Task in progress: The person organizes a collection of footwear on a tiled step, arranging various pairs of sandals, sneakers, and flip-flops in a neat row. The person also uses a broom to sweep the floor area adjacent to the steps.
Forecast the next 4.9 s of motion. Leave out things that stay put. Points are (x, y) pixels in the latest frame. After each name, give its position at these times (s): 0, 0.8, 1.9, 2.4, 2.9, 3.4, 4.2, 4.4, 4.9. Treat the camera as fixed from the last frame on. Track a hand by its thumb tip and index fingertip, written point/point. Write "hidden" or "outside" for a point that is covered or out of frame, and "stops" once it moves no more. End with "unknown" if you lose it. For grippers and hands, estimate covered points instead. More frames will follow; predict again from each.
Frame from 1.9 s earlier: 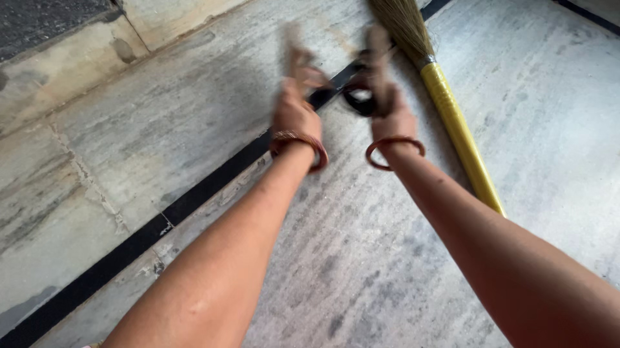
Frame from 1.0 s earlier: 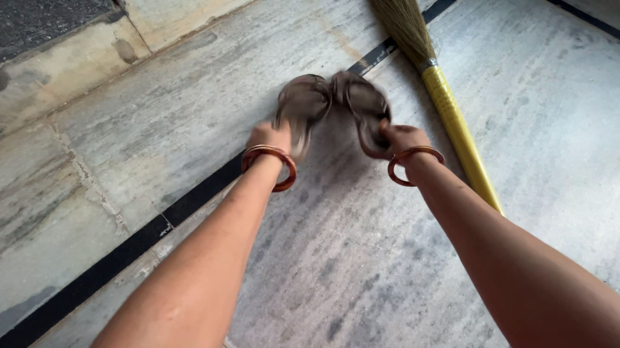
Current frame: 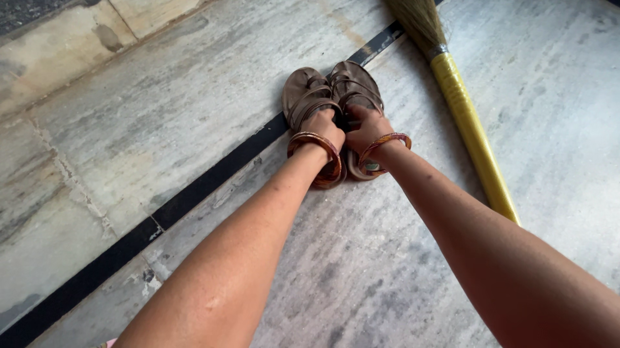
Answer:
brown strappy sandal: (310, 111) (307, 112) (311, 112) (316, 118) (277, 65) (263, 63) (279, 116) (281, 113) (285, 105)
brown strappy sandal: (358, 108) (360, 107) (365, 109) (367, 116) (399, 71) (391, 65) (350, 134) (352, 130) (334, 107)
left hand: (331, 128)/(333, 111) (320, 44)/(321, 59) (341, 73)/(322, 84) (340, 155)/(275, 116) (282, 87)/(264, 96) (265, 89)/(258, 88) (310, 134)/(284, 122) (324, 137)/(288, 111) (328, 122)/(302, 110)
right hand: (345, 135)/(349, 108) (325, 94)/(333, 118) (342, 104)/(351, 113) (348, 159)/(384, 157) (394, 93)/(416, 80) (386, 100)/(401, 81) (345, 128)/(369, 149) (326, 110)/(340, 125) (313, 72)/(320, 93)

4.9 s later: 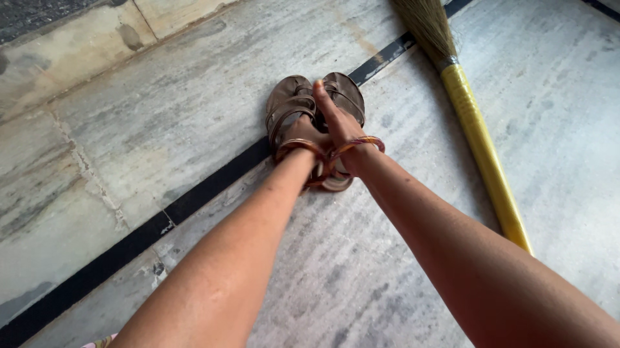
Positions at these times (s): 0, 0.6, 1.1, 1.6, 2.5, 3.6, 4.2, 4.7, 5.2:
brown strappy sandal: (293, 118) (238, 76) hidden hidden hidden hidden hidden outside outside
brown strappy sandal: (341, 121) (297, 90) hidden hidden hidden hidden hidden hidden outside
left hand: (335, 135)/(309, 122) (315, 80)/(301, 92) outside unknown
right hand: (322, 88)/(328, 107) outside/(286, 22) unknown

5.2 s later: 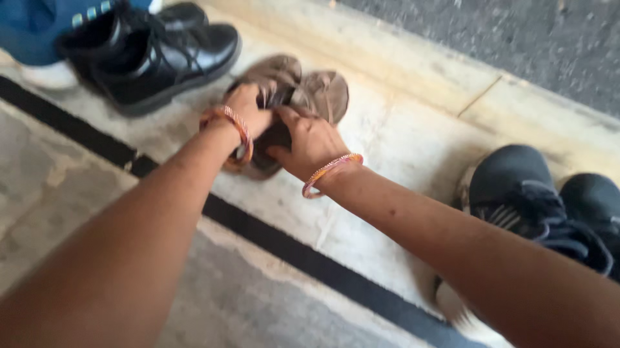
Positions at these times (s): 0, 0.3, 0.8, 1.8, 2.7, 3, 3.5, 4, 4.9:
brown strappy sandal: (262, 97) (284, 108) (269, 112) (240, 81) (247, 75) stops
brown strappy sandal: (312, 111) (329, 121) (316, 130) (292, 90) (284, 105) stops
navy sneaker with red heel tab: (509, 213) (509, 213) (509, 213) (509, 213) (504, 205) (495, 204) (481, 201) (453, 197) (377, 150)
navy sneaker with red heel tab: (591, 217) (591, 217) (591, 217) (591, 217) outside outside (587, 254) (552, 251) (458, 191)
left hand: (277, 114)/(270, 99) (292, 122)/(287, 113) (277, 153)/(270, 121) (269, 107)/(268, 95) (571, 197)/(564, 175) (546, 198)/(539, 176) (502, 193)/(508, 158) (455, 152)/(449, 143) (403, 156)/(374, 120)
right hand: (270, 150)/(277, 106) (293, 185)/(308, 122) (295, 203)/(298, 145) (316, 147)/(305, 113) (567, 195)/(567, 172) (585, 227)/(570, 187) (549, 237)/(524, 170) (524, 203)/(515, 192) (424, 169)/(465, 150)

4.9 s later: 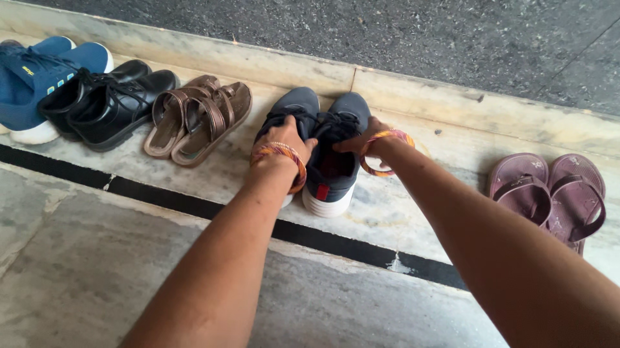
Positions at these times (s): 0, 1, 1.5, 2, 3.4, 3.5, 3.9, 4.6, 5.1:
navy sneaker with red heel tab: (286, 140) (243, 125) (253, 123) (247, 121) (273, 129) stops
navy sneaker with red heel tab: (336, 152) (296, 142) (302, 140) (300, 140) (327, 140) stops
purple flip-flop: (516, 203) (516, 203) (516, 203) (516, 203) (516, 203) (516, 203) (491, 208) (452, 198) (389, 169)
purple flip-flop: (574, 205) (574, 205) (574, 205) (574, 205) (574, 205) (574, 205) (549, 203) (497, 194) (430, 172)
left hand: (312, 142)/(287, 121) (249, 128)/(257, 98) (275, 136)/(260, 103) (272, 140)/(260, 131) (430, 133)/(442, 126) (436, 149)/(450, 140) (429, 168)/(442, 155) (411, 154)/(418, 140) (382, 177)/(373, 145)
right hand: (340, 150)/(372, 130) (302, 153)/(321, 120) (293, 155)/(334, 139) (301, 148)/(334, 129) (494, 153)/(519, 128) (515, 162)/(542, 153) (500, 206)/(537, 201) (474, 173)/(484, 171) (429, 143)/(437, 141)

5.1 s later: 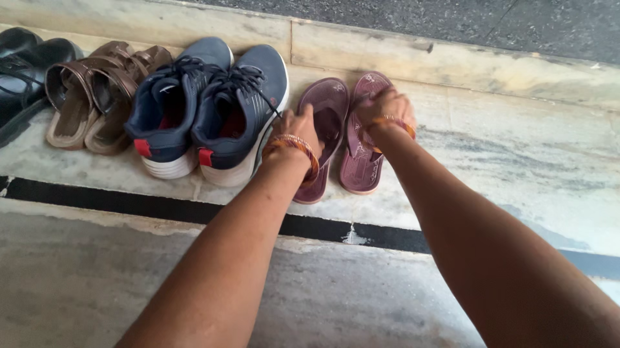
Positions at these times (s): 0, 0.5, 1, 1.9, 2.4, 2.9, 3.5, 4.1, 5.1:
navy sneaker with red heel tab: (177, 104) (177, 104) (177, 104) (177, 104) (177, 104) (177, 104) (200, 97) (182, 105) (182, 103)
navy sneaker with red heel tab: (239, 113) (239, 113) (239, 113) (239, 113) (239, 113) (239, 113) (255, 111) (254, 107) (244, 107)
purple flip-flop: (318, 135) (315, 132) (313, 124) (311, 111) (315, 108) (309, 100) (312, 111) stops
purple flip-flop: (367, 133) (366, 134) (356, 131) (355, 122) (359, 120) (352, 117) (359, 120) stops
left hand: (319, 145)/(307, 110) (317, 153)/(298, 107) (291, 112)/(290, 103) (313, 172)/(309, 128) (306, 151)/(310, 133) (308, 139)/(306, 125) (219, 125)/(184, 98) (234, 113)/(212, 112) (84, 66)/(75, 67)
right hand: (369, 102)/(379, 99) (377, 128)/(394, 117) (366, 121)/(383, 113) (334, 126)/(350, 110) (327, 141)/(350, 113) (324, 121)/(344, 82) (231, 164)/(246, 92) (234, 164)/(222, 116) (121, 106)/(86, 52)

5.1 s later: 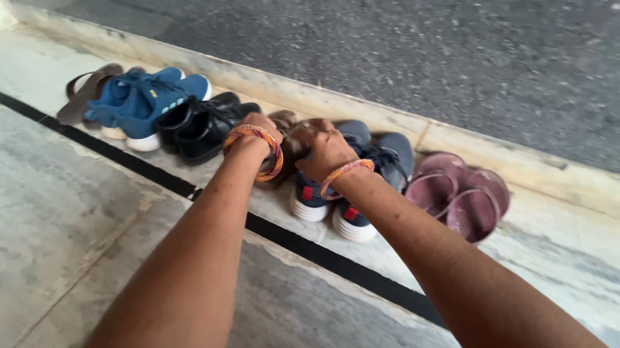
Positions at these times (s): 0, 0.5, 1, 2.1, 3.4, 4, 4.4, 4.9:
brown strappy sandal: (274, 130) (274, 130) (238, 148) (258, 138) hidden hidden hidden hidden
brown strappy sandal: (295, 145) (295, 145) (270, 153) (289, 130) hidden hidden hidden hidden
left hand: (274, 134)/(265, 132) (248, 175)/(240, 170) (232, 174)/(227, 177) (400, 75)/(383, 60) unknown
right hand: (300, 166)/(293, 132) (267, 202)/(254, 180) (246, 227)/(254, 203) (382, 116)/(391, 93) unknown

